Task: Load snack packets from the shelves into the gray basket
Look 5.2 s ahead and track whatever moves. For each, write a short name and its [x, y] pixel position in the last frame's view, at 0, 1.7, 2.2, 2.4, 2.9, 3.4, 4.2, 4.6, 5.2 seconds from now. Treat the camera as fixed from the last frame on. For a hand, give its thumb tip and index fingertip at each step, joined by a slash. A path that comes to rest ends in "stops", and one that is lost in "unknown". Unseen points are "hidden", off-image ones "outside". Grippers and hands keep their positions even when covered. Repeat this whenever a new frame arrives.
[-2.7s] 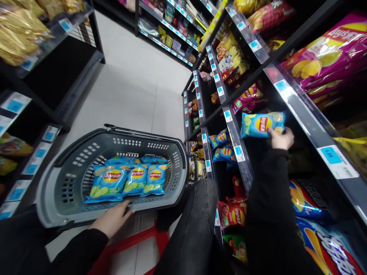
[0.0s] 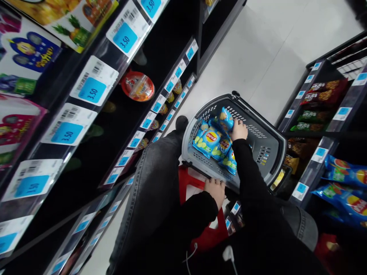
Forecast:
blue Lay's chip bag: [226, 121] [230, 132] stops
left hand: [226, 195]/[223, 183] [212, 176]/[214, 176] unknown

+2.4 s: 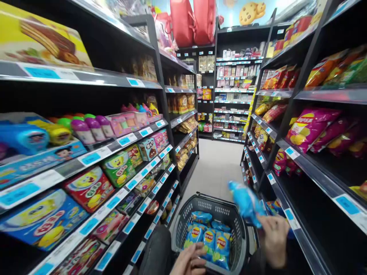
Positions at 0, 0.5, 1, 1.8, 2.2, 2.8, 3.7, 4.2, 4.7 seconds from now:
blue Lay's chip bag: [247, 202] [203, 264] [208, 253] outside outside outside outside outside outside
left hand: [196, 243]/[204, 245] [180, 253]/[182, 227] outside/[199, 237] outside outside outside outside outside outside
right hand: [260, 221]/[255, 216] [242, 257]/[236, 233] [233, 257]/[231, 243] [228, 269]/[226, 273] outside outside outside outside outside/[207, 273]

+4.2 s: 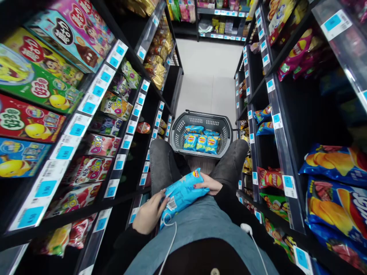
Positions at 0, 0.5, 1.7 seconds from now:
blue Lay's chip bag: [183, 194] [188, 187] [182, 161]
left hand: [168, 200]/[168, 195] [170, 192]/[170, 192] [172, 163]/[173, 159]
right hand: [194, 188]/[191, 176] [201, 179]/[195, 165] [205, 149]/[204, 149]

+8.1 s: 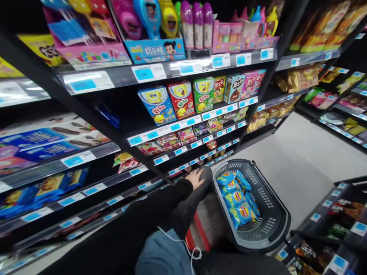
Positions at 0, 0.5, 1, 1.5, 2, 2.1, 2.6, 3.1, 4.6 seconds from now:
blue Lay's chip bag: hidden hidden [227, 227] [229, 212] [227, 212] [227, 212] [223, 218] [217, 231] [235, 187]
left hand: [203, 180]/[203, 169] [219, 206]/[227, 225] [212, 210]/[226, 197] [216, 205]/[222, 196] [218, 198]/[218, 198] [218, 196]/[217, 197] [219, 213]/[219, 205] [221, 221]/[220, 222] [231, 180]/[231, 170]

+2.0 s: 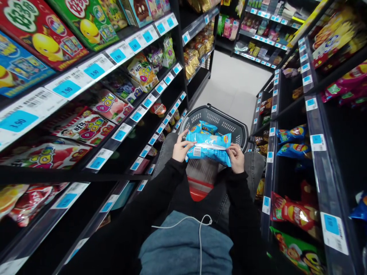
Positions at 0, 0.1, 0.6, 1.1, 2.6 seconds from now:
blue Lay's chip bag: [208, 147] [208, 149] [208, 155] [209, 166] [204, 137]
left hand: [195, 143]/[195, 144] [194, 142]/[194, 145] [203, 154]/[200, 149] [208, 157]/[207, 160] [198, 134]/[193, 127]
right hand: [227, 149]/[227, 150] [227, 150]/[227, 152] [224, 151]/[225, 155] [222, 155]/[222, 158] [204, 135]/[207, 135]

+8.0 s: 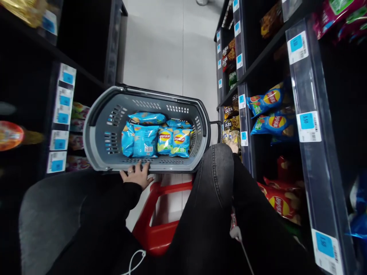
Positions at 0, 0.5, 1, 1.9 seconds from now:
small whitish snack packet: [232, 140] [233, 160] [145, 202] [139, 208]
left hand: [154, 176]/[149, 163] [153, 197]/[153, 157] [123, 226]/[134, 188] [98, 246]/[115, 219]
right hand: [230, 142]/[230, 140] [243, 180]/[254, 162] [168, 202]/[171, 186] [161, 187]/[165, 183]

